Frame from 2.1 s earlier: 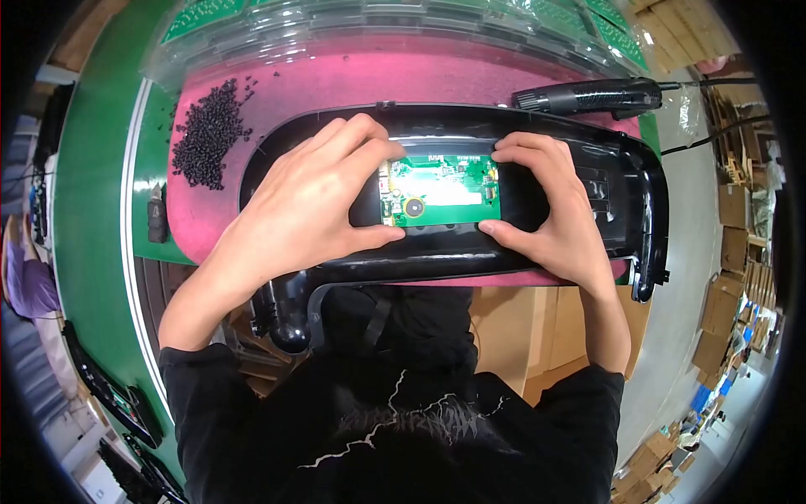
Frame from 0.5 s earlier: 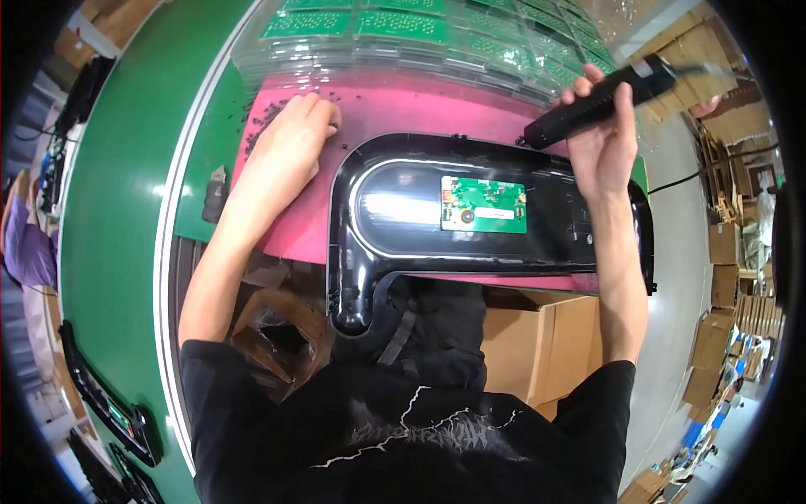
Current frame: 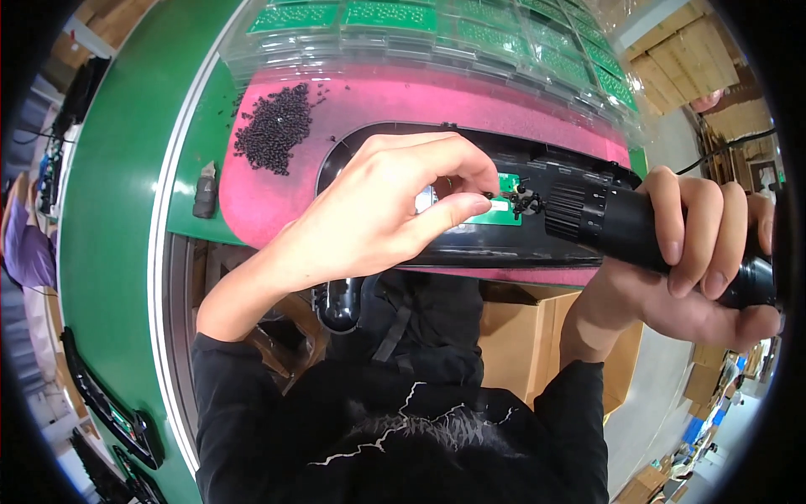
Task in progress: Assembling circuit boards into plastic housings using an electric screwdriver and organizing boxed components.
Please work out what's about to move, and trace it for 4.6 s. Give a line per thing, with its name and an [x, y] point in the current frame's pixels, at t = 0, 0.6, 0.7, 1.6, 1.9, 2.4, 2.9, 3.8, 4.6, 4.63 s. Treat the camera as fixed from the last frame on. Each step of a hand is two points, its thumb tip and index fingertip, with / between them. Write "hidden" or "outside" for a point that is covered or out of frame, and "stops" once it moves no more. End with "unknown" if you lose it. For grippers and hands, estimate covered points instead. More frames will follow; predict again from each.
black electric screwdriver: [655, 234] [625, 219] [629, 205] [610, 137] [601, 123] [589, 168] [570, 157] [538, 110] [551, 143] [551, 144]
small bunch of black screws: [489, 195] [493, 183] hidden hidden hidden [465, 158] [455, 153] hidden [448, 156] [449, 157]
left hand: [474, 202]/[477, 183] [479, 183]/[483, 170] [461, 164]/[469, 157] [441, 172]/[470, 171] [438, 170]/[471, 167] [455, 164]/[467, 150] [448, 161]/[458, 144] [429, 142]/[448, 120] [445, 163]/[466, 125] [445, 163]/[466, 124]
right hand: [760, 333]/[758, 244] [713, 342]/[718, 207] [715, 307]/[704, 184] [625, 123]/[591, 107] [598, 109]/[573, 98] [693, 208]/[654, 132] [675, 192]/[626, 113] [532, 91]/[499, 76] [647, 160]/[566, 85] [647, 162]/[566, 88]

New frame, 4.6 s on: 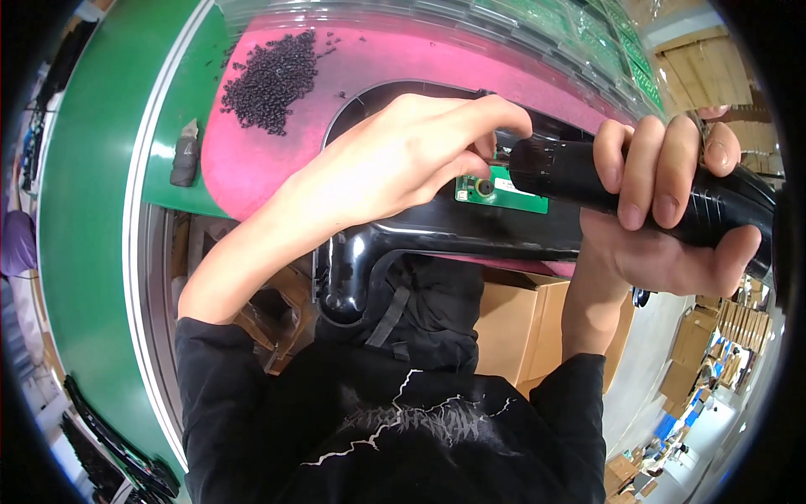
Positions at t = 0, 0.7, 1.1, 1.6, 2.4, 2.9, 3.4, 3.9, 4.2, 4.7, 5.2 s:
green circuit board: [501, 184] [501, 184] [501, 184] [501, 184] [501, 184] [501, 184] [501, 184] [501, 184] [487, 181] [36, 226] hidden
black plastic housing: [491, 208] [491, 208] [491, 208] [491, 208] [491, 208] [491, 208] [491, 208] [507, 202] [475, 207] [29, 213] hidden
black electric screwdriver: [642, 186] [629, 177] [622, 171] [627, 135] [641, 182] [672, 217] [671, 192] [642, 153] [629, 122] stops
black-handled cutter knife: [185, 155] [185, 155] [185, 155] [185, 155] [185, 155] [185, 155] [185, 155] [185, 155] [185, 155] [185, 155] [143, 133]
large plain cardboard box: [536, 334] [536, 334] [536, 334] [536, 334] [536, 334] [536, 334] [536, 334] [536, 334] [536, 334] [543, 357] [564, 347]
left hand: [482, 166]/[523, 123] [473, 147]/[521, 110] [461, 147]/[508, 99] [458, 144]/[500, 103] [471, 173]/[525, 114] [498, 185]/[482, 93] [457, 100]/[471, 62] [348, 249]/[349, 284] [270, 340]/[339, 292] [49, 262]/[61, 206] [149, 129]/[141, 109]

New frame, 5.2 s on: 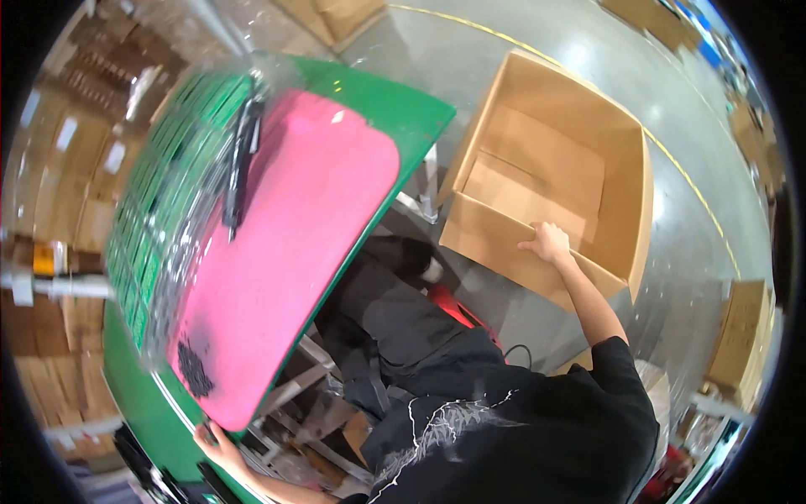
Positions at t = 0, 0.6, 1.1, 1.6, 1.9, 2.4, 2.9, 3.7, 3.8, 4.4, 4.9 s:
black-handled cutter knife: [206, 431] [256, 126] [573, 96] [602, 58] [605, 55] [602, 45] outside outside outside outside outside
large plain cardboard box: [548, 183] [569, 183] [655, 169] [625, 108] [610, 86] [603, 91] outside [542, 1] stops
left hand: [210, 427]/[199, 425] [255, 162]/[248, 156] [585, 106]/[577, 90] [604, 67]/[601, 50] [611, 60]/[599, 51] [602, 50]/[590, 50] outside outside outside outside outside
right hand: [521, 244]/[533, 229] [524, 261]/[533, 258] [693, 253]/[705, 245] [670, 341]/[672, 338] [690, 237]/[686, 236] [650, 120]/[643, 123] [639, 21]/[631, 21] outside outside outside outside

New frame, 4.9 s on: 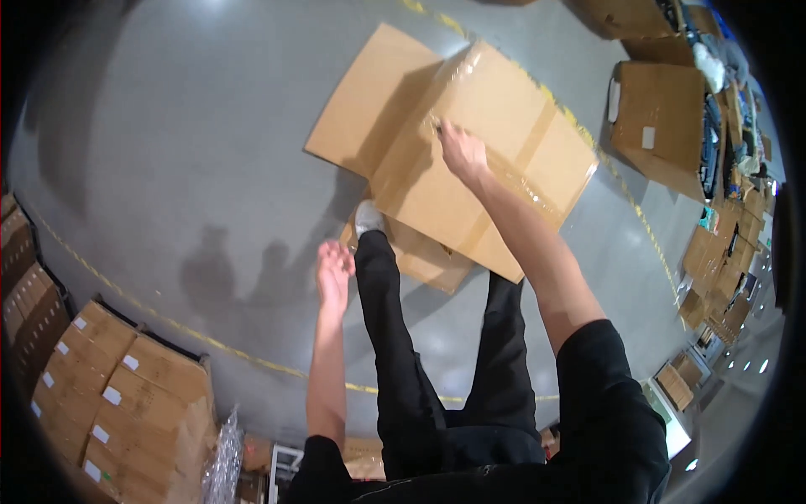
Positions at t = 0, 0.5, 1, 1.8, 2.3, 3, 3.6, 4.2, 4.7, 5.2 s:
black-handled cutter knife: [440, 129] [494, 171] [562, 214] [554, 230] [547, 233] [593, 116] [416, 141] [485, 196] [499, 205] [565, 292]
large plain cardboard box: [472, 164] [472, 164] [463, 173] [448, 180] [458, 181] [467, 171] [473, 175] [471, 189] [491, 190] [508, 187]
left hand: [334, 249]/[340, 244] [468, 192]/[470, 184] [509, 211]/[519, 186] [505, 216]/[488, 212] [524, 217]/[510, 216] [502, 199]/[497, 175] [530, 222]/[524, 211] [519, 296]/[501, 289] [474, 241]/[473, 192] [457, 236]/[479, 187]
right hand: [448, 136]/[452, 127] [508, 180]/[505, 173] [564, 221]/[564, 219] [558, 234]/[553, 231] [552, 239]/[561, 247] [602, 122]/[594, 119] [423, 138]/[412, 138] [486, 191]/[494, 191] [499, 210]/[499, 204] [565, 287]/[580, 273]

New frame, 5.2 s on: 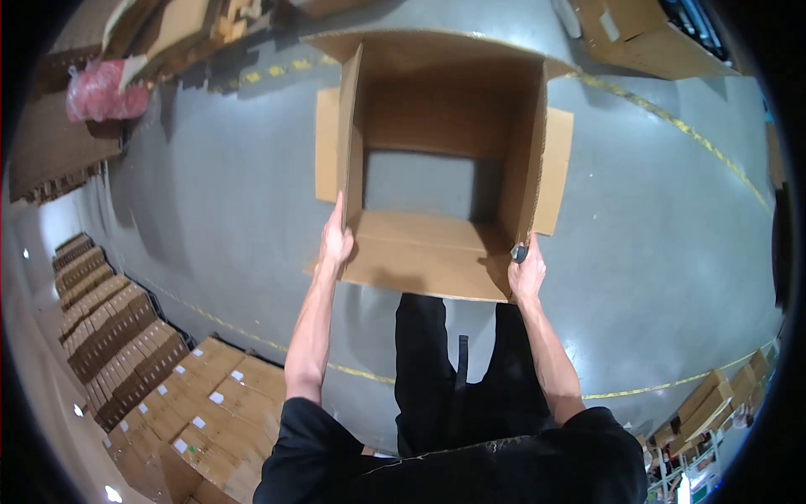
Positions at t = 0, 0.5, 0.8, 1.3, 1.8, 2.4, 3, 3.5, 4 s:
black-handled cutter knife: [519, 253] [568, 156] [303, 81] [128, 201] [114, 57] hidden hidden hidden hidden
large plain cardboard box: [441, 170] [349, 240] [213, 239] [87, 203] [68, 205] [21, 175] hidden [132, 25] [140, 10]
cardboard box with blue stripe: hidden [138, 10] [138, 10] [138, 10] [139, 11] outside hidden outside outside
left hand: [339, 231]/[339, 192] [246, 358]/[229, 314] [224, 323]/[213, 317] [174, 279]/[171, 277] [102, 290]/[102, 298] [35, 254]/[34, 261] [79, 45]/[76, 43] [156, 98]/[149, 107] [148, 79]/[155, 82]
right hand: [518, 248]/[534, 226] [535, 152]/[528, 160] [285, 100]/[292, 99] [128, 205]/[133, 199] [117, 46]/[112, 40] unknown

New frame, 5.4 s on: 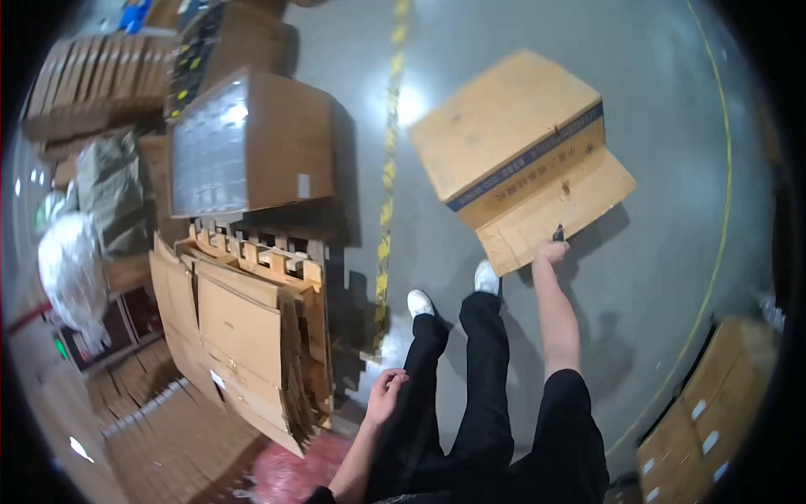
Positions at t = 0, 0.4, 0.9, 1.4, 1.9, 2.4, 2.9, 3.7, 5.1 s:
black-handled cutter knife: [558, 234] [506, 233] [470, 218] [488, 232] [468, 231] [485, 220] [578, 150] [615, 211] [422, 204]
cardboard box with blue stripe: [519, 157] [501, 192] [497, 189] [501, 189] [494, 191] [511, 181] [506, 185] [506, 198] [485, 182]
left hand: [399, 375]/[404, 372] [365, 380]/[370, 378] [374, 336]/[379, 336] [380, 230]/[385, 231] [443, 200]/[447, 175] [460, 211]/[456, 184] [491, 217]/[480, 208] [508, 247]/[504, 246] [500, 213]/[497, 210]
right hand: [553, 240]/[555, 243] [499, 231]/[507, 238] [482, 207]/[477, 195] [499, 228]/[497, 225] [486, 224]/[485, 224] [497, 218]/[496, 213] [579, 150]/[581, 148] [609, 213]/[607, 209] [437, 194]/[436, 192]

